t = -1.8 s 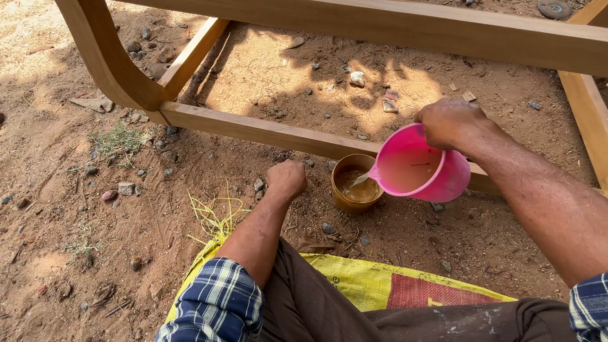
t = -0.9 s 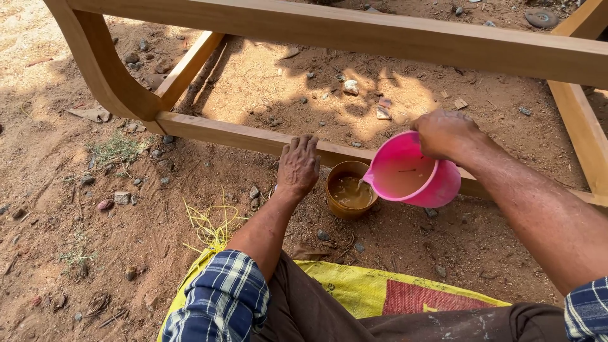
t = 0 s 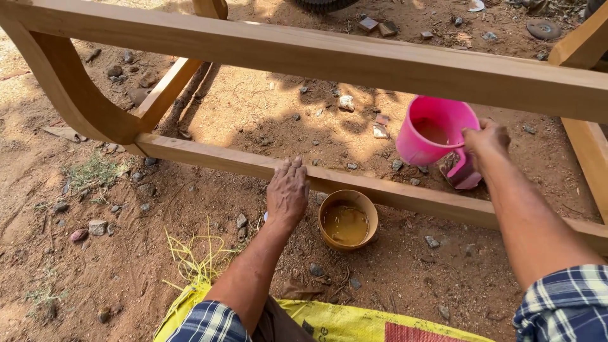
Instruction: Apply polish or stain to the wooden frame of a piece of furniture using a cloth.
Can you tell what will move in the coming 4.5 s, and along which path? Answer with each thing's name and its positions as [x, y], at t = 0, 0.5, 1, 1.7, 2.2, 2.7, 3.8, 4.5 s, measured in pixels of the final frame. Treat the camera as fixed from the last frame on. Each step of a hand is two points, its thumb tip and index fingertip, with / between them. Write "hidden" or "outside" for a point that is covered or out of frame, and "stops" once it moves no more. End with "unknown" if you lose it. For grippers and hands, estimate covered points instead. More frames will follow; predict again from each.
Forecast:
pink plastic jug: [437, 131] [390, 125] [359, 121] stops
right hand: [467, 133]/[475, 125] [420, 121]/[425, 110] [384, 118]/[383, 113] [354, 223]/[344, 216] [350, 215]/[354, 219] [357, 225]/[361, 218] [341, 226]/[349, 222] [349, 220]/[346, 202]

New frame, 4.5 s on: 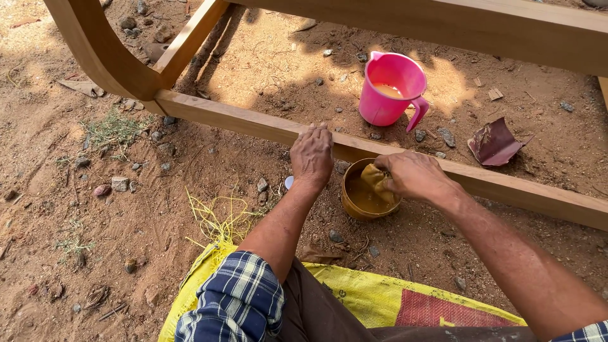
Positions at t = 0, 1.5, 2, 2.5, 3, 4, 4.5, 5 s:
stain-soaked cloth: [377, 181] [370, 199] [367, 197] [364, 194] [368, 198] [364, 190] [362, 185] [360, 191]
right hand: [379, 187]/[375, 170] [373, 193]/[381, 193] [373, 181]/[383, 186] [366, 190]/[361, 187] [374, 196]/[374, 193] [375, 184]/[382, 183] [368, 185]/[372, 180] [368, 193]/[361, 190]

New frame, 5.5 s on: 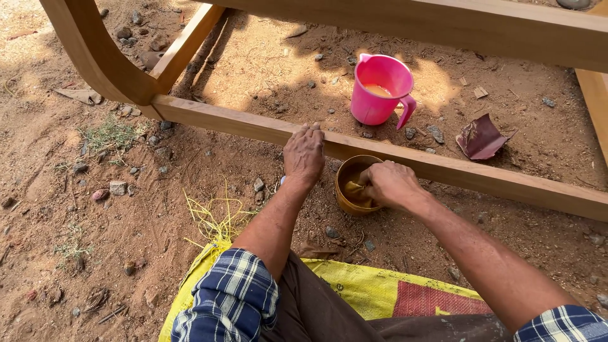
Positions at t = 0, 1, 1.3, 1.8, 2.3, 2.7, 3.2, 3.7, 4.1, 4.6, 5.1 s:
stain-soaked cloth: [357, 189] [373, 172] [375, 176] [373, 179] [376, 170] [375, 172] [374, 175] [379, 170] [383, 165] [381, 171] [381, 170]
left hand: [315, 138]/[318, 131] [325, 136]/[320, 132] [326, 137]/[321, 135] [326, 137]/[323, 136] [327, 138]/[323, 136] [327, 138]/[323, 135] [327, 138]/[322, 136] [327, 138]/[321, 136] [325, 135]/[320, 134] [327, 136]/[321, 136] [329, 128]/[323, 126]
right hand: [370, 193]/[364, 188] [381, 174]/[372, 158] [381, 174]/[371, 169] [375, 192]/[367, 172] [374, 182]/[374, 171] [375, 177]/[372, 166] [372, 168]/[372, 171] [375, 179]/[377, 170] [382, 174]/[383, 163] [387, 169]/[387, 159] [383, 171]/[385, 157]

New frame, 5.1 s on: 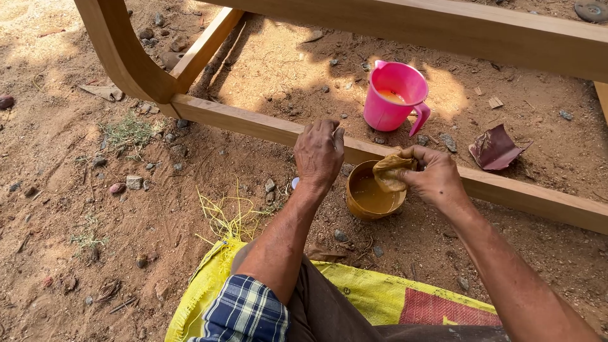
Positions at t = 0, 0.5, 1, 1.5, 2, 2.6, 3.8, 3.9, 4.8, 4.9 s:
stain-soaked cloth: [391, 173] [384, 180] [405, 165] [404, 175] [500, 154] outside [435, 163] [440, 155] outside [599, 189]
left hand: [341, 129]/[335, 127] [345, 129]/[338, 127] [344, 131]/[337, 130] [344, 130]/[338, 130] [337, 132]/[331, 132] [328, 129]/[319, 128] [341, 126]/[329, 123] [341, 125]/[330, 123] [345, 131]/[334, 128] [348, 137]/[339, 136]
right hand: [394, 174]/[396, 161] [384, 185]/[379, 177] [408, 161]/[410, 157] [411, 175]/[408, 169] [510, 156]/[511, 149] outside [447, 161]/[442, 166] [451, 157]/[444, 157] outside [607, 194]/[604, 183]

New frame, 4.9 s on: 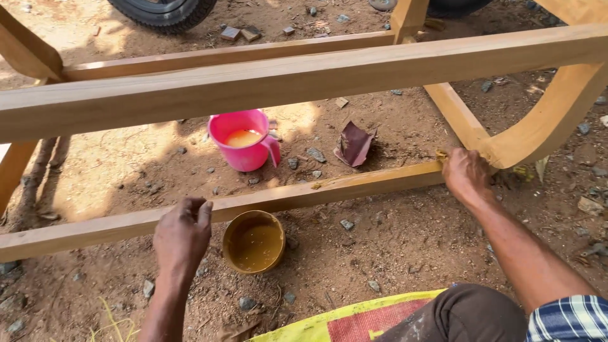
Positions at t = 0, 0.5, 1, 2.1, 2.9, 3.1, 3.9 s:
round ochre stain pot: [254, 241] [254, 241] [254, 241] [261, 238] [271, 241] [282, 241] [404, 226]
stain-soaked cloth: [443, 158] [281, 187] [364, 179] [271, 176] [360, 176] [387, 165] [401, 156]
left hand: [209, 206]/[202, 207] [209, 204]/[202, 203] [215, 203]/[210, 203] [228, 236]/[234, 235] [244, 238]/[244, 227] [254, 238]/[254, 227] [380, 229]/[374, 218]
right hand: [449, 160]/[444, 151] [288, 189]/[283, 185] [382, 178]/[362, 175] [273, 181]/[270, 171] [368, 173]/[366, 163] [395, 163]/[395, 155] [412, 150]/[412, 141]

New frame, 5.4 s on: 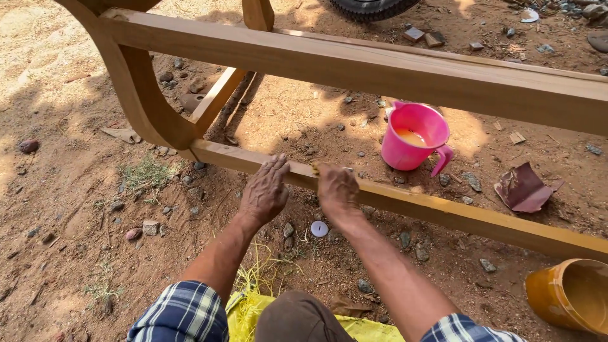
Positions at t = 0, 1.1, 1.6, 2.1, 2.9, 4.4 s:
stain-soaked cloth: [316, 170] [415, 188] [288, 169] [458, 205] [434, 217] [514, 220]
left hand: [283, 181]/[285, 161] [270, 175]/[285, 168] [265, 171]/[278, 165] [269, 168]/[280, 166] [266, 169]/[278, 165] [263, 169]/[273, 166]
right hand: [323, 170]/[320, 165] [429, 193]/[419, 182] [300, 169]/[299, 171] [475, 202]/[463, 201] [438, 219]/[445, 210] [522, 221]/[527, 209]

